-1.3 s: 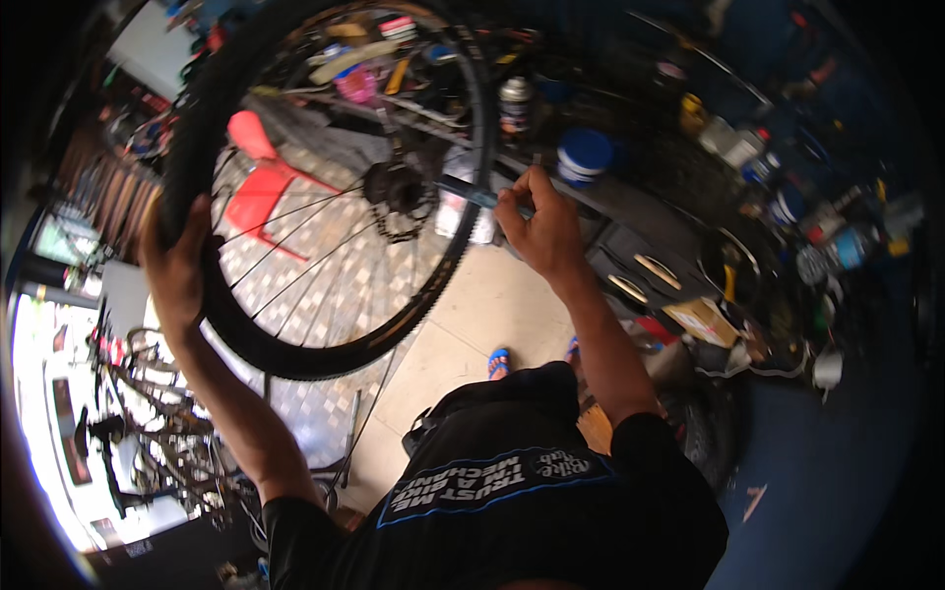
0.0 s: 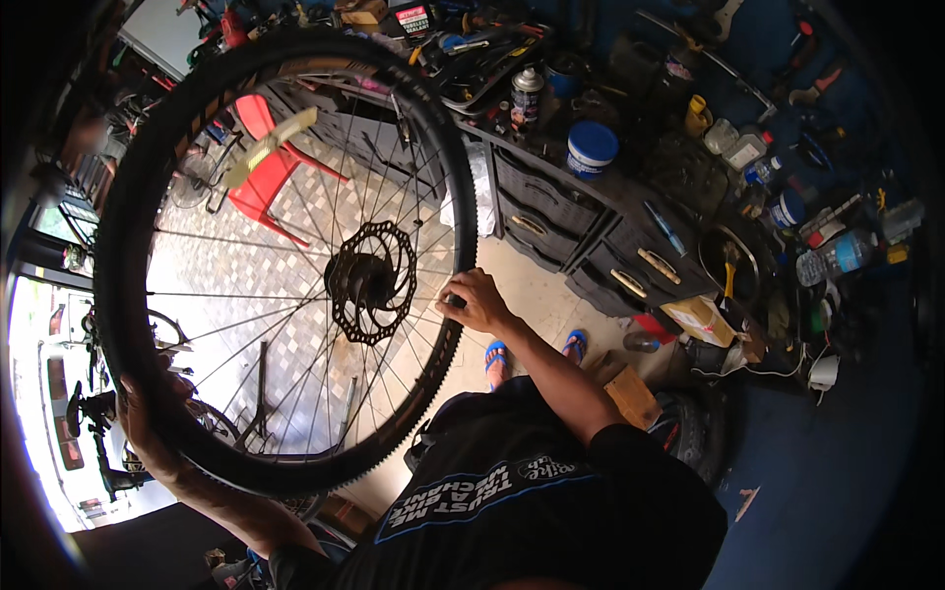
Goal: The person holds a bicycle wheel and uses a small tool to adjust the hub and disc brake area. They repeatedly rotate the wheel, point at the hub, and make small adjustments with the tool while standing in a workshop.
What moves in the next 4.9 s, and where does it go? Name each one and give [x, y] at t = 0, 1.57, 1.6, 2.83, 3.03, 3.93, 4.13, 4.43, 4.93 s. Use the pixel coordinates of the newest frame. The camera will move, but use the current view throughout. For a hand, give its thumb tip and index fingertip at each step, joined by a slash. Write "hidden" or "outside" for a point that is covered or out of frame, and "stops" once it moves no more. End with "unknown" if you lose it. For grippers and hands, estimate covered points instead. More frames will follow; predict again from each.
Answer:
bicycle wheel with black tire and disc rotor: [303, 265] [514, 316] [514, 317] [510, 311] stops
left hand: [122, 372]/[148, 356] [392, 301]/[395, 312] [392, 301]/[395, 312] [397, 294]/[400, 305] stops
right hand: [439, 310]/[445, 295] [602, 370]/[605, 356] [596, 369]/[597, 351] [557, 342]/[548, 314] [543, 348]/[546, 321] [551, 315]/[540, 316] [554, 321]/[540, 310] [530, 340]/[543, 315] [506, 338]/[533, 312]

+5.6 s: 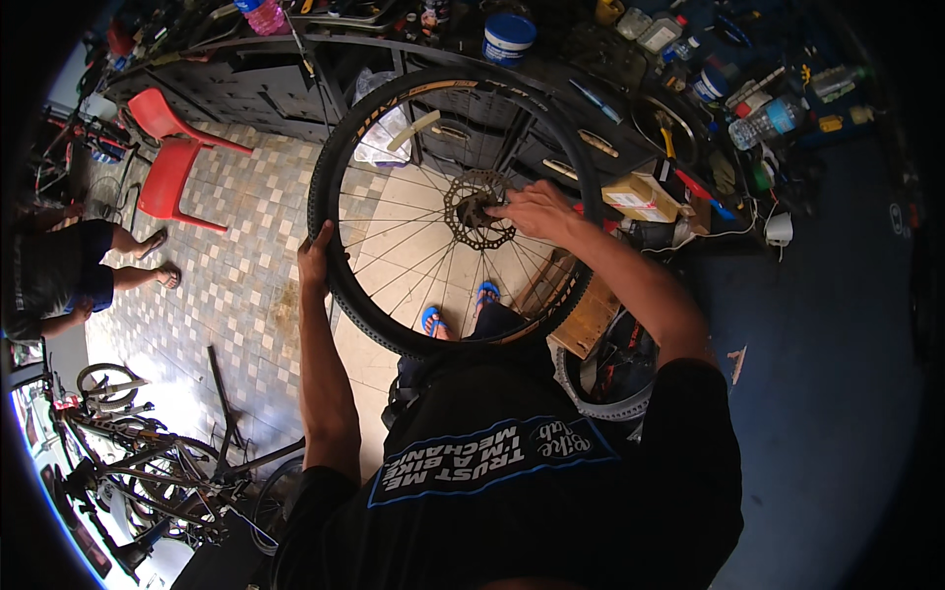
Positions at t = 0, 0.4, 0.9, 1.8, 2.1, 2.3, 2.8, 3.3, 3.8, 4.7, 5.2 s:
bicycle wheel with black tire and disc rotor: [459, 211] [460, 212] [459, 213] [461, 211] [463, 211] [461, 211] [463, 211] [468, 210] [464, 224] [465, 230] [468, 219]
small metal axle nut: [489, 211] [489, 211] [483, 209] [489, 209] [492, 209] [489, 212] [487, 215] [484, 229] [622, 76] hidden hidden
left hand: [331, 220]/[335, 235] [332, 222]/[336, 236] [333, 222]/[336, 237] [335, 220]/[338, 236] [336, 220]/[339, 237] [336, 220]/[339, 237] [335, 220]/[338, 235] [336, 221]/[338, 236] [325, 241]/[330, 263] [329, 253]/[337, 272] [333, 241]/[339, 263]
right hand: [514, 215]/[486, 209] [518, 217]/[494, 205] [485, 201]/[487, 210] [529, 211]/[488, 205] [520, 224]/[495, 202] [494, 238]/[491, 209] [488, 242]/[489, 213] [493, 239]/[490, 216] [621, 75]/[622, 72] [607, 72]/[614, 69] [577, 87]/[581, 81]

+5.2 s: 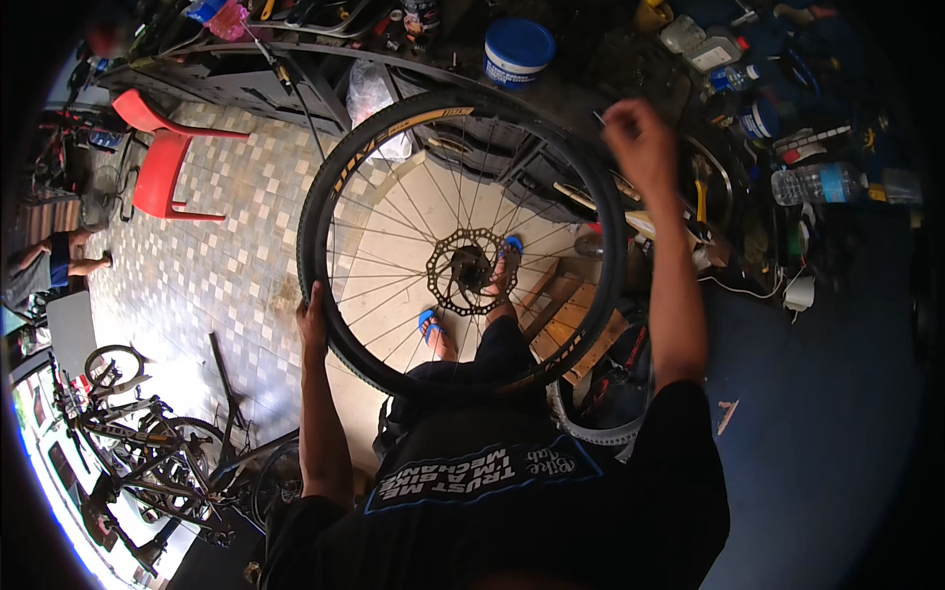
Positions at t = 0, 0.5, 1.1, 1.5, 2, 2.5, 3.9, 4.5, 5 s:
right hand: [603, 126]/[609, 118] [477, 275]/[482, 266] [478, 291]/[479, 271] [576, 169]/[580, 153] [641, 86]/[643, 84] [635, 89]/[643, 85] [479, 276]/[479, 265] [481, 275]/[481, 263] [490, 269]/[484, 254]

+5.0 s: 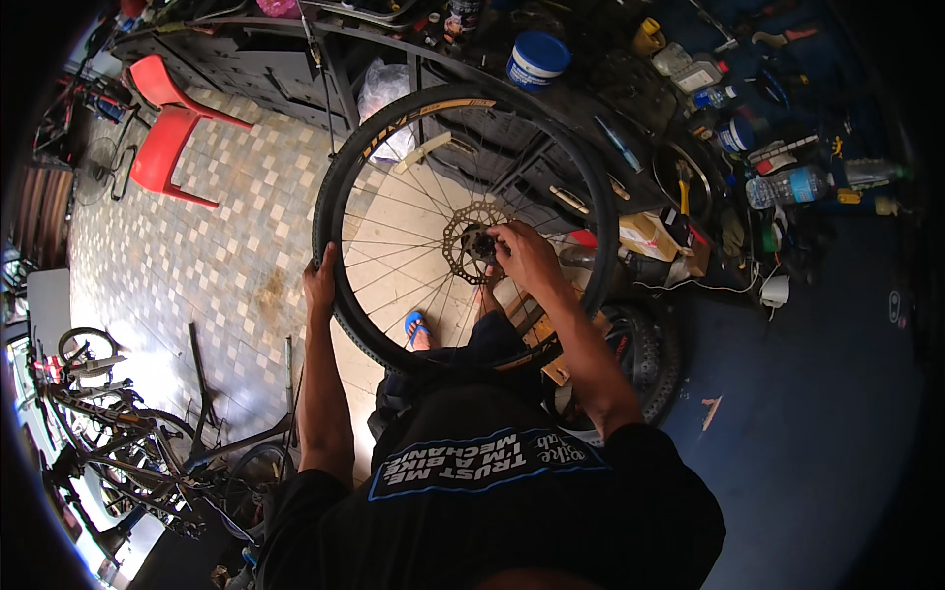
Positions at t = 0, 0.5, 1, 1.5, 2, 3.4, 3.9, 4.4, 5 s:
left hand: [330, 245]/[329, 261] [330, 244]/[329, 261] [330, 244]/[328, 259] [332, 243]/[330, 259] [331, 243]/[329, 258] [320, 256]/[325, 278] [320, 257]/[318, 278] [322, 256]/[325, 272] [324, 256]/[327, 275]
right hand: [497, 246]/[492, 233] [494, 251]/[474, 232] [497, 256]/[471, 232] [500, 264]/[471, 235] [501, 259]/[490, 248] [631, 102]/[629, 88] [624, 104]/[628, 99] [631, 109]/[633, 105] [637, 102]/[644, 97]

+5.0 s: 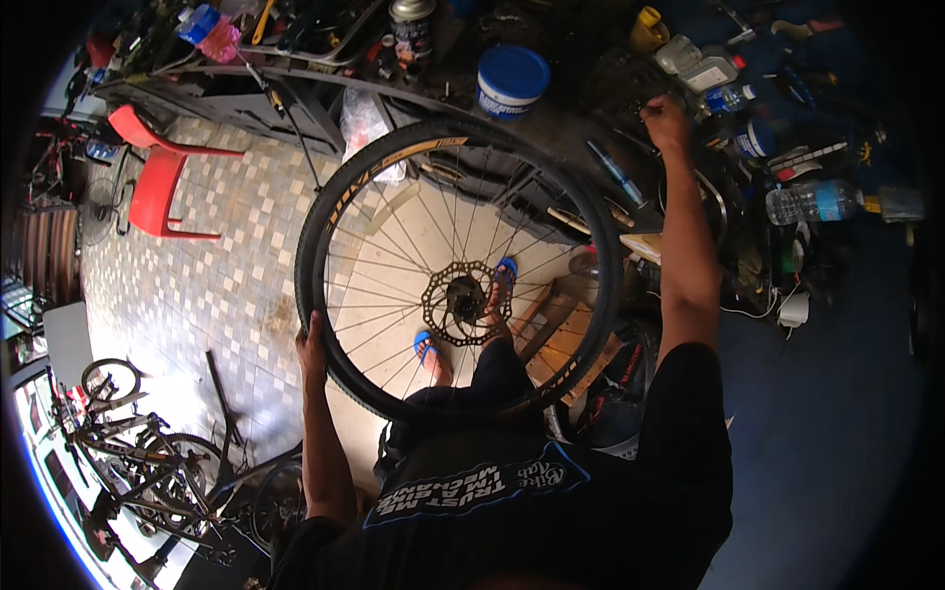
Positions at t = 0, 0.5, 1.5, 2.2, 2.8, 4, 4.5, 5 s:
right hand: [646, 110]/[653, 103] [503, 277]/[504, 267] [476, 304]/[480, 294] [476, 308]/[480, 301] [470, 299]/[476, 294] [499, 297]/[499, 282] [654, 126]/[657, 123] [644, 119]/[651, 117]

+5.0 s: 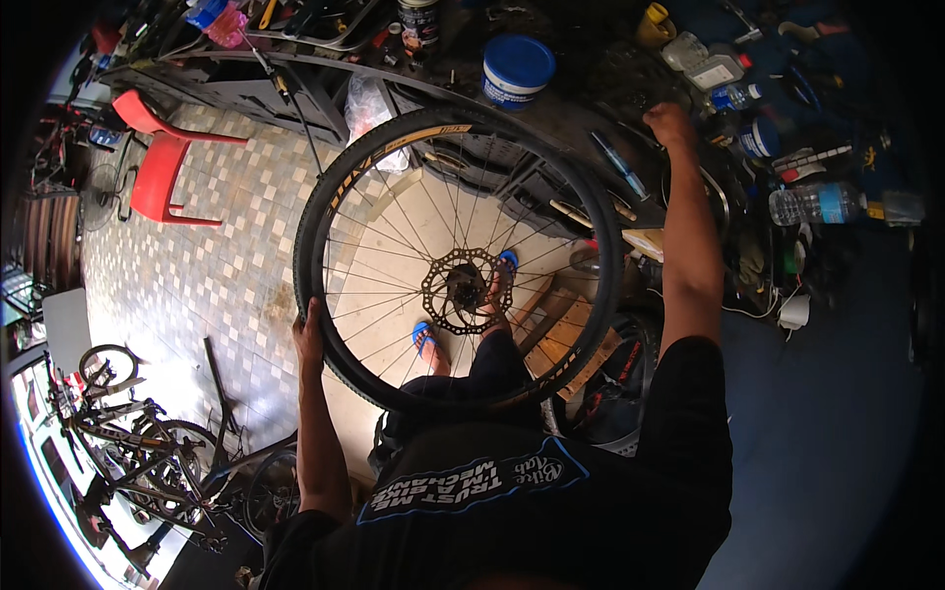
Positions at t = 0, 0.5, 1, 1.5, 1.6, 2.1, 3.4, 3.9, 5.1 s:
right hand: [646, 113]/[653, 111] [504, 247]/[506, 238] [486, 294]/[485, 286] [493, 304]/[487, 290] [489, 306]/[489, 292] [642, 109]/[643, 101] [652, 83]/[649, 82] [487, 292]/[488, 284] [500, 300]/[487, 279]

